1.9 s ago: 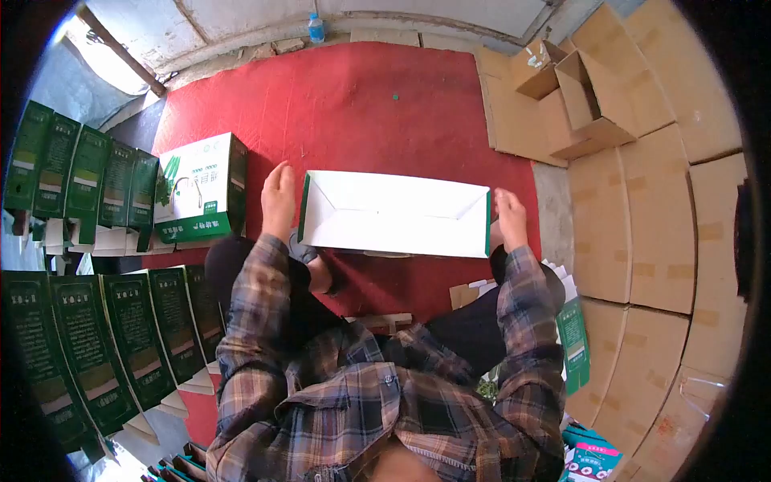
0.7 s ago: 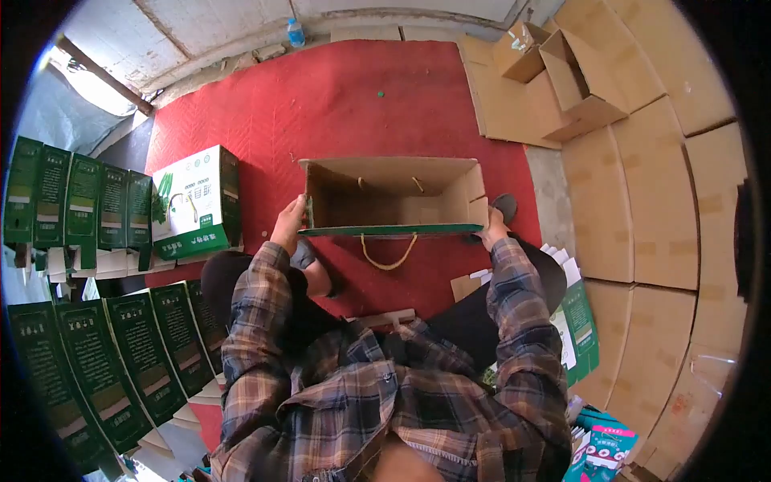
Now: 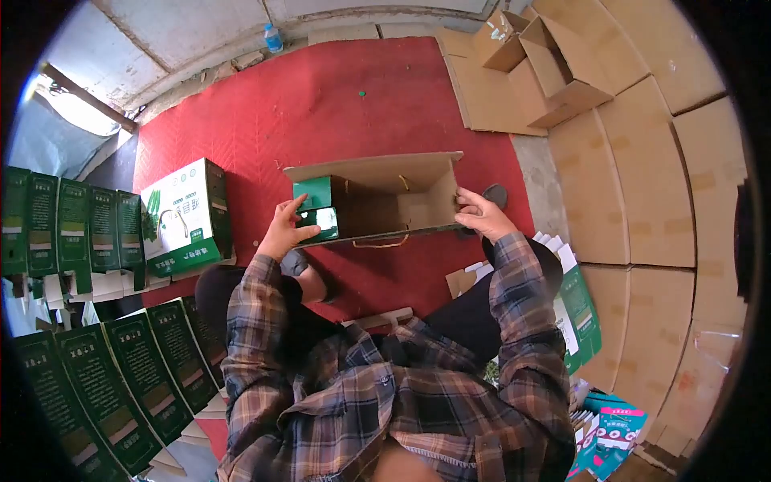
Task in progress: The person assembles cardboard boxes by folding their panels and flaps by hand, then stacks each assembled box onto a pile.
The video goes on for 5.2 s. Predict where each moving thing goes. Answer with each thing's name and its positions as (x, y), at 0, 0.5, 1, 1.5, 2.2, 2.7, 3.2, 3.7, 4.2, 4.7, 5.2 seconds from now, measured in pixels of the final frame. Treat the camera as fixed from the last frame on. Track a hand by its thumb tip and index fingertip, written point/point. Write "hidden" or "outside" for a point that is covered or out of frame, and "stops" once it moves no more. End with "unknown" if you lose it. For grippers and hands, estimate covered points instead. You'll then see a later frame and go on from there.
green and white radish box with rope handles: (377, 201) (376, 203) (377, 201) (377, 198) (368, 196) (370, 201) (327, 168) (178, 134) (159, 216) (158, 205) (162, 209)
left hand: (318, 231)/(303, 195) (317, 243)/(315, 205) (318, 212)/(317, 191) (338, 239)/(339, 202) (343, 240)/(341, 198) (342, 238)/(342, 203) (325, 216)/(300, 187) (171, 174)/(180, 171) (158, 243)/(169, 232) (157, 238)/(167, 226) (163, 249)/(173, 258)
right hand: (460, 209)/(457, 189) (455, 182)/(449, 187) (437, 226)/(438, 193) (438, 226)/(434, 196) (426, 226)/(422, 184) (538, 477)/outside outside (435, 467)/(419, 438) (516, 190)/(512, 182) (550, 242)/(548, 238) (499, 305)/(501, 307)

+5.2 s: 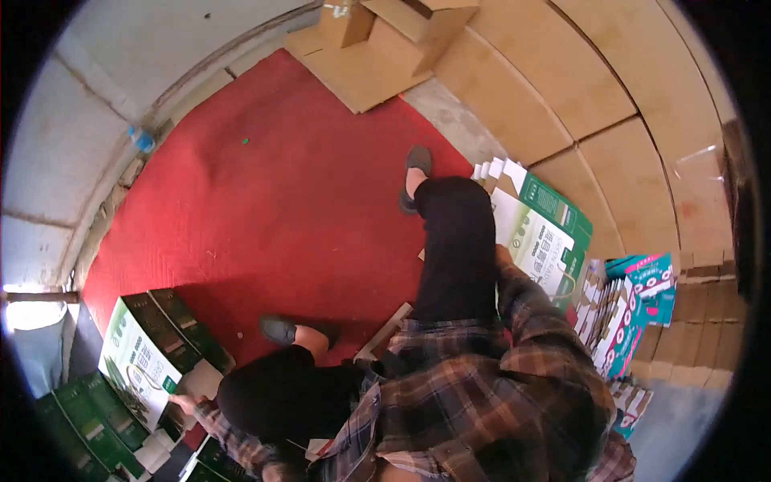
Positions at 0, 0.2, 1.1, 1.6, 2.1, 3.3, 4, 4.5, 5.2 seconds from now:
green and white radish box with rope handles: (540, 247) (540, 247) (540, 247) (532, 255) (568, 219) (304, 227) (302, 228) (310, 235) (298, 243)
left hand: (169, 393)/(183, 394) (175, 392)/(172, 390) (316, 307)/(313, 289) (312, 306)/(310, 286) (313, 310)/(308, 286) (181, 320)/(182, 301) (223, 311)/(223, 298) (236, 311)/(231, 297) (215, 331)/(216, 316)
right hand: (480, 254)/(483, 254) (480, 282)/(482, 272) (495, 291)/(492, 274) (496, 292)/(494, 274) (583, 234)/(581, 219) (411, 124)/(407, 100) (388, 126)/(373, 124) (408, 144)/(395, 131) (403, 182)/(396, 168)

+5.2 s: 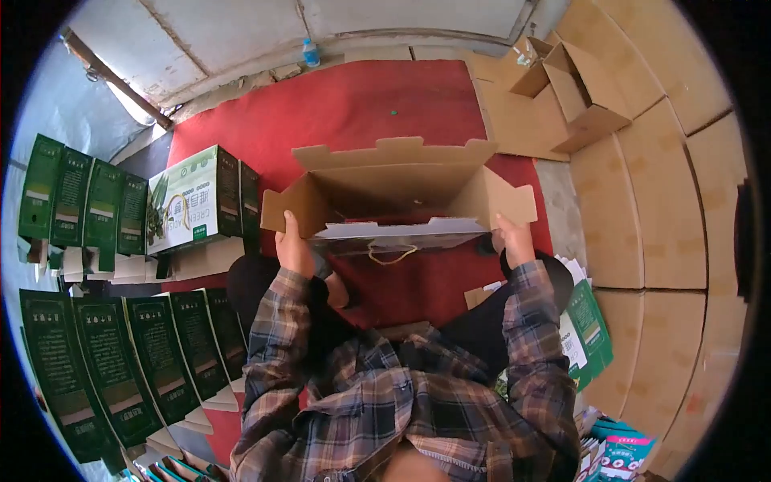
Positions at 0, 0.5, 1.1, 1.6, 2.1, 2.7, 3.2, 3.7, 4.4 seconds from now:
green and white radish box with rope handles: (395, 202) (396, 205) (403, 213) (388, 210) (387, 209) (389, 210) (387, 217) (399, 228) (403, 194)
left hand: (287, 213)/(294, 206) (297, 188)/(285, 155) (327, 233)/(334, 216) (329, 235)/(323, 207) (337, 234)/(323, 201) (360, 247)/(355, 217) (341, 229)/(318, 197) (304, 201)/(320, 207) (312, 216)/(318, 209)
right hand: (498, 215)/(499, 202) (494, 217)/(494, 206) (494, 222)/(498, 208) (457, 245)/(457, 223) (463, 227)/(458, 213) (439, 242)/(441, 210) (470, 205)/(481, 185) (487, 211)/(481, 213) (478, 223)/(475, 215)

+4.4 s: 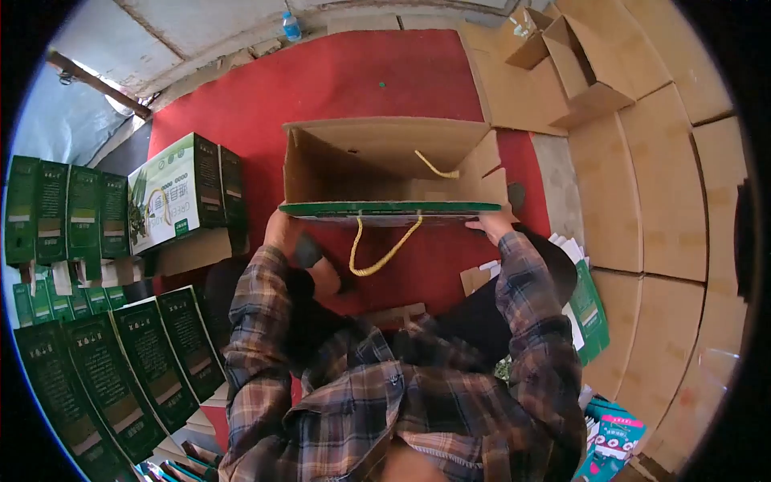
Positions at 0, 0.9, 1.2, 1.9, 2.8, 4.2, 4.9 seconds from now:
green and white radish box with rope handles: (393, 175) (383, 193) (383, 191) (383, 187) (378, 182) (140, 189) (152, 175)
left hand: (295, 203)/(301, 195) (321, 219)/(315, 185) (320, 209)/(312, 184) (335, 226)/(335, 191) (346, 228)/(348, 191) (136, 220)/(143, 209) (138, 215)/(133, 230)
right hand: (474, 204)/(471, 195) (470, 185)/(460, 183) (471, 177)/(461, 178) (444, 223)/(434, 185) (472, 207)/(472, 168) (501, 198)/(501, 175) (554, 184)/(557, 168)

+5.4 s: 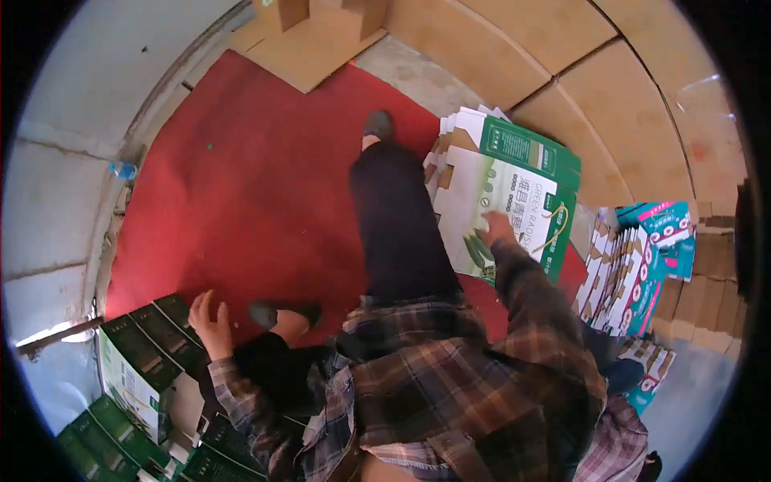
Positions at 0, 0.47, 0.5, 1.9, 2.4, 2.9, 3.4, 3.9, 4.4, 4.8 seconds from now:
green and white radish box with rope handles: (506, 202) (506, 202) (506, 202) (510, 213) (493, 61) (201, 206) (192, 282) (202, 277) (194, 295) (198, 296)
left hand: (221, 307)/(209, 292) (237, 305)/(228, 290) (237, 306)/(228, 291) (224, 321)/(217, 305) (216, 318)/(205, 304) (147, 343)/(141, 329) (155, 339)/(159, 328) (178, 330)/(169, 321) (177, 335)/(168, 325) (166, 362)/(157, 362)
right hand: (479, 232)/(482, 216) (452, 255)/(444, 234) (451, 255)/(444, 234) (460, 239)/(456, 219) (613, 67)/(625, 44) (280, 92)/(270, 49) (256, 129)/(257, 97) (234, 163)/(245, 152) (261, 233)/(249, 181) (286, 185)/(279, 158)

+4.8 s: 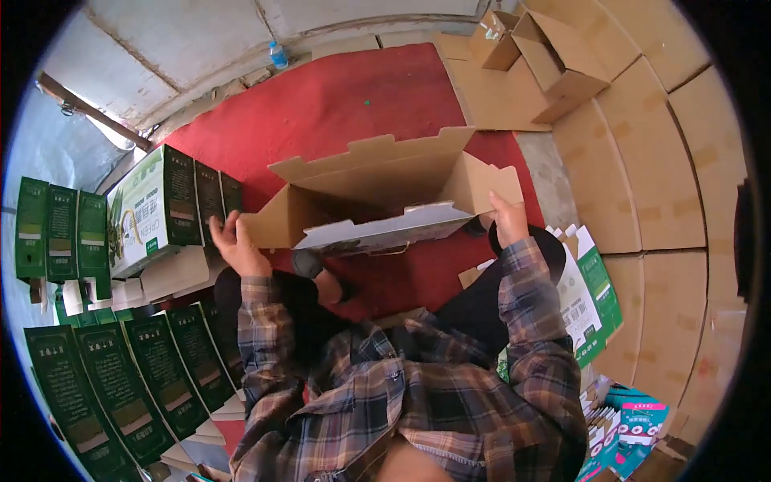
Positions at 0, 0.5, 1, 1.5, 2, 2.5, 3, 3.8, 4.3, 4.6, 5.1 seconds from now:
green and white radish box with rope handles: (379, 199) (394, 206) (384, 211) (372, 206) (378, 204) (377, 201) (377, 202) (374, 169) (378, 197) stops
left hand: (237, 220)/(221, 211) (308, 200)/(314, 193) (320, 246)/(324, 222) (306, 231)/(297, 207) (332, 237)/(312, 203) (354, 243)/(344, 212) (351, 246)/(336, 216) (263, 191)/(287, 181) (294, 211)/(307, 212) (290, 204)/(299, 199) (329, 218)/(314, 192)
right hand: (493, 189)/(496, 167) (496, 199)/(497, 177) (485, 201)/(490, 179) (462, 212)/(452, 201) (457, 205)/(453, 195) (432, 231)/(427, 193) (434, 225)/(434, 198) (480, 162)/(467, 159) (462, 199)/(458, 199) (468, 191)/(461, 194) (453, 184)/(449, 181)

